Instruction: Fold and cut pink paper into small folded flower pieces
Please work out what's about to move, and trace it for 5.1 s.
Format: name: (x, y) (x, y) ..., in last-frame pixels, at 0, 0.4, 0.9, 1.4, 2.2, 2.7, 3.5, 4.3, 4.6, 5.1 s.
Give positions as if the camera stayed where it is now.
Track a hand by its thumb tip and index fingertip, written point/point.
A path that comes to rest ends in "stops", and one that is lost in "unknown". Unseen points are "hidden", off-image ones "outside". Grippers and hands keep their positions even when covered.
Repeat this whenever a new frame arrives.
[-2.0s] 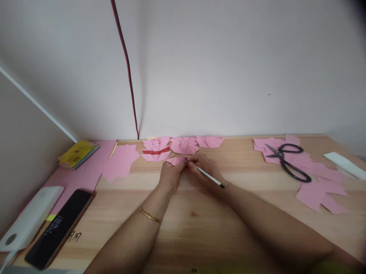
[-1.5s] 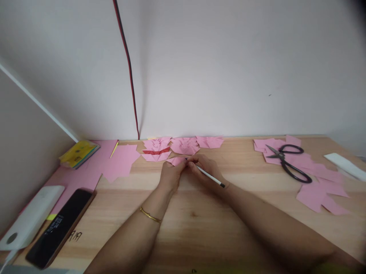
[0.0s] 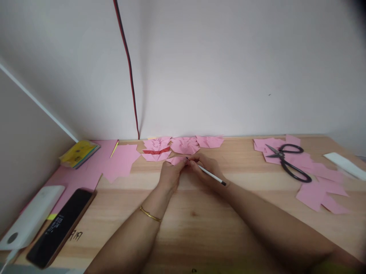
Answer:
white pen with black tip: (210, 174) (210, 173) (211, 161) (256, 156) (263, 163) stops
small folded pink paper flower: (178, 161) (178, 161) (180, 159) (184, 159) (188, 157) (197, 151) (209, 143) (212, 144) stops
left hand: (189, 159)/(188, 156) (189, 159)/(187, 155) (187, 159)/(184, 153) (188, 162)/(186, 159) (186, 157)/(183, 157) (185, 156)/(185, 160) (193, 163)/(193, 168) (173, 151)/(174, 157) unknown
right hand: (192, 163)/(189, 160) (192, 163)/(189, 160) (208, 150)/(201, 146) (256, 149)/(245, 143) (197, 158)/(197, 159) unknown

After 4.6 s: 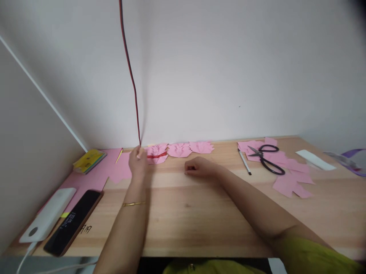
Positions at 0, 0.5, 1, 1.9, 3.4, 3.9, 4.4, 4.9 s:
square pink paper sheet: (121, 167) (129, 160) (124, 156) (183, 164) (184, 166) (187, 163) (182, 157) (181, 157)
right hand: (190, 173)/(192, 174) (190, 171)/(188, 173) (188, 171)/(188, 172) (191, 165)/(194, 166) (197, 173)/(193, 171) (200, 169)/(197, 168) (199, 171)/(198, 170) (198, 164)/(201, 167)

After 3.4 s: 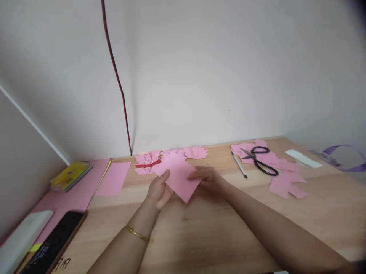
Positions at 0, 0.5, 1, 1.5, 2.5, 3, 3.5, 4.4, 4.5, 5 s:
square pink paper sheet: (179, 175) (182, 170) (177, 165) (177, 165) (175, 167) (174, 168) stops
left hand: (169, 169)/(173, 164) (179, 175)/(181, 173) (173, 170)/(174, 164) (178, 174)/(178, 168) (184, 178)/(181, 175) (182, 177)/(179, 175) (180, 175)/(177, 175) (182, 177)/(179, 175) (184, 178)/(180, 176) (180, 174)/(176, 172)
right hand: (192, 181)/(188, 179) (195, 176)/(192, 175) (194, 178)/(193, 177) (193, 171)/(196, 174) (192, 174)/(193, 180) (191, 176)/(193, 181) (191, 177)/(193, 181) (190, 179)/(196, 186) stops

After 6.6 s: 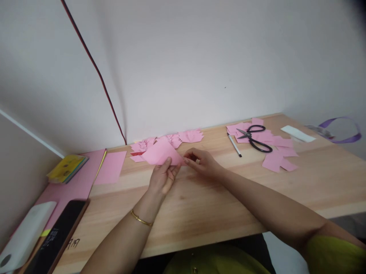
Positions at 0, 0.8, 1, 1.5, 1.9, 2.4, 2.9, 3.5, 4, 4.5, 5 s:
square pink paper sheet: (162, 153) (172, 157) (176, 153) (177, 164) (181, 164) (180, 164) (184, 164) (182, 167) (178, 169) (181, 169) (180, 168)
left hand: (172, 158)/(170, 155) (184, 165)/(181, 165) (178, 162)/(175, 164) (166, 160)/(164, 162) (190, 178)/(193, 180) (190, 179)/(191, 178) (195, 184)/(197, 175) (177, 187)/(178, 182) (176, 188)/(177, 180) (176, 189)/(177, 179) (223, 203)/(208, 172)
right hand: (186, 161)/(185, 160) (188, 156)/(189, 160) (190, 153)/(192, 158) (189, 158)/(193, 163) (191, 161)/(194, 163) (195, 170)/(198, 172) (204, 171)/(206, 172) (206, 171)/(206, 172) (190, 171)/(184, 169) (212, 182)/(205, 177) (210, 186)/(207, 180)

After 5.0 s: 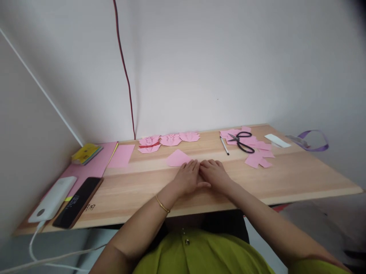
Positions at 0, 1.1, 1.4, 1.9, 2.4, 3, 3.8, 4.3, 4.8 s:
square pink paper sheet: (178, 158) (171, 160) (172, 161) (168, 159) (174, 159) (173, 160) (174, 160) (171, 160) (176, 150)
left hand: (209, 184)/(200, 163) (184, 189)/(175, 168) (172, 184)/(166, 167) (194, 179)/(185, 161) (185, 179)/(177, 160) (184, 180)/(176, 160) unknown
right hand: (201, 174)/(199, 170) (186, 177)/(182, 172) (188, 175)/(183, 172) (187, 178)/(181, 172) (188, 176)/(183, 172) (188, 170)/(186, 168) (190, 173)/(189, 173) (183, 167)/(189, 169) (182, 151)/(183, 152)

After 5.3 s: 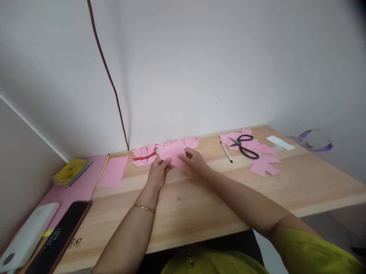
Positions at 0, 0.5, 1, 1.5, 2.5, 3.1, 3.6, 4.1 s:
square pink paper sheet: (173, 154) (177, 155) (178, 158) (178, 160) (181, 165) stops
left hand: (171, 159)/(168, 157) (172, 160)/(168, 161) (170, 160)/(167, 164) (171, 164)/(171, 162) (173, 170)/(170, 174) stops
right hand: (180, 157)/(181, 158) (184, 156)/(182, 156) (186, 156)/(189, 153) (189, 158)/(187, 158) (187, 166)/(194, 168) stops

